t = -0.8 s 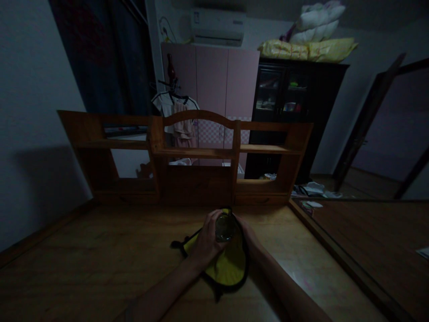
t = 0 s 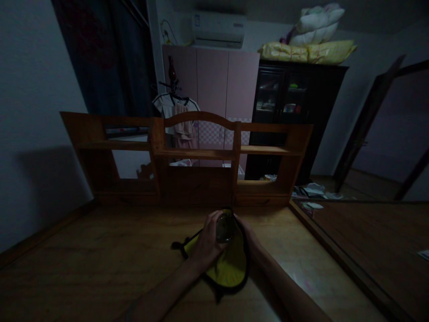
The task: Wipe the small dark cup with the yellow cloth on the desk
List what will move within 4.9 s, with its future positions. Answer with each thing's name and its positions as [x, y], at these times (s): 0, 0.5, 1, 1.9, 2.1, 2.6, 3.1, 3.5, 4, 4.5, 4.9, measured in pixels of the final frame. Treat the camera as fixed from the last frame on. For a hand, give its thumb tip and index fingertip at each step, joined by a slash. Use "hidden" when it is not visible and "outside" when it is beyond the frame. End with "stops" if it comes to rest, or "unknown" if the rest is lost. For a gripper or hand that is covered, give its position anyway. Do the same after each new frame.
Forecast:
left hand: [229, 238]/[224, 213] [226, 236]/[222, 212] [227, 241]/[230, 216] [225, 240]/[230, 217] [226, 239]/[229, 216] [226, 239]/[226, 215] [226, 238]/[227, 215] [225, 237]/[226, 215] [225, 237]/[226, 215] [226, 239]/[227, 217] [223, 239]/[231, 220]
right hand: [235, 216]/[227, 216] [230, 221]/[226, 219] [227, 228]/[225, 218] [230, 223]/[229, 218] [230, 222]/[229, 219] [232, 222]/[227, 221] [233, 224]/[231, 222] [233, 221]/[230, 218] [234, 225]/[230, 220] [231, 230]/[226, 220] [231, 226]/[229, 216]

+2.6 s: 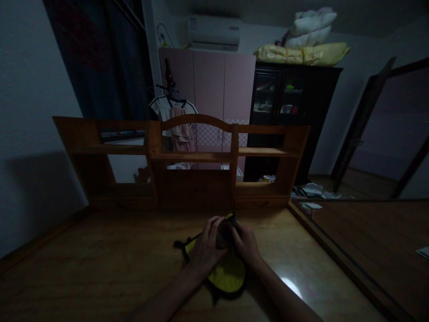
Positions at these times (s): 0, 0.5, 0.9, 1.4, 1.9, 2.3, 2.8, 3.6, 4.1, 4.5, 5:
left hand: [225, 243]/[225, 219] [225, 243]/[225, 219] [224, 242]/[224, 220] [224, 241]/[224, 219] [225, 244]/[226, 221] [222, 244]/[230, 224] [217, 244]/[230, 226] [217, 245]/[226, 223] stops

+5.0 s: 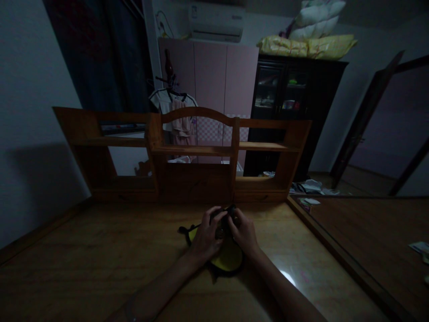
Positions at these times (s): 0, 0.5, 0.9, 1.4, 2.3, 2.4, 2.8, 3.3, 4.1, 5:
left hand: [220, 234]/[226, 213] [222, 237]/[228, 215] [222, 234]/[227, 213] [223, 233]/[226, 211] [223, 235]/[228, 213] [223, 235]/[227, 212] [226, 233]/[224, 211] [225, 235]/[227, 213] [230, 240]/[224, 208] [228, 239]/[227, 212]

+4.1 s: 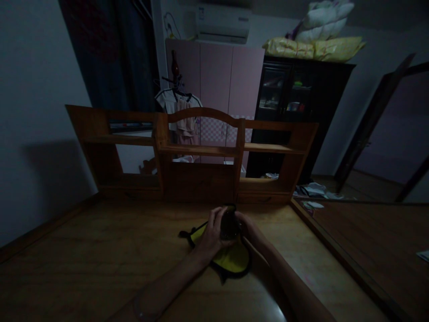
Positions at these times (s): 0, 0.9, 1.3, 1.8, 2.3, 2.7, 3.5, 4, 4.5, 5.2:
right hand: [236, 214]/[229, 214] [231, 224]/[228, 214] [229, 224]/[228, 214] [236, 217]/[230, 212] [234, 219]/[231, 208] [231, 222]/[230, 212] [233, 216]/[232, 213] [233, 224]/[229, 216] stops

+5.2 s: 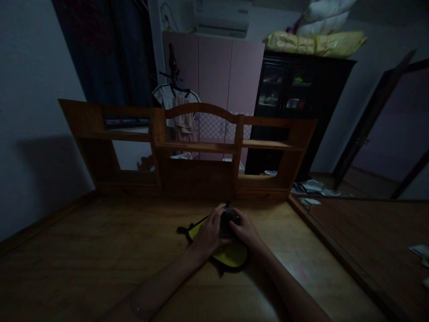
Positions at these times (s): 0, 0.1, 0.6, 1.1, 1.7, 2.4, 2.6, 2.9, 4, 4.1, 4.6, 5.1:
right hand: [230, 223]/[226, 214] [230, 223]/[226, 214] [230, 223]/[226, 213] [230, 223]/[225, 215] [227, 221]/[227, 208] [228, 215]/[225, 207] [230, 213]/[226, 209] [234, 208]/[230, 211] [229, 217]/[226, 208] [230, 219]/[226, 209] [231, 223]/[228, 205] [231, 223]/[228, 210]

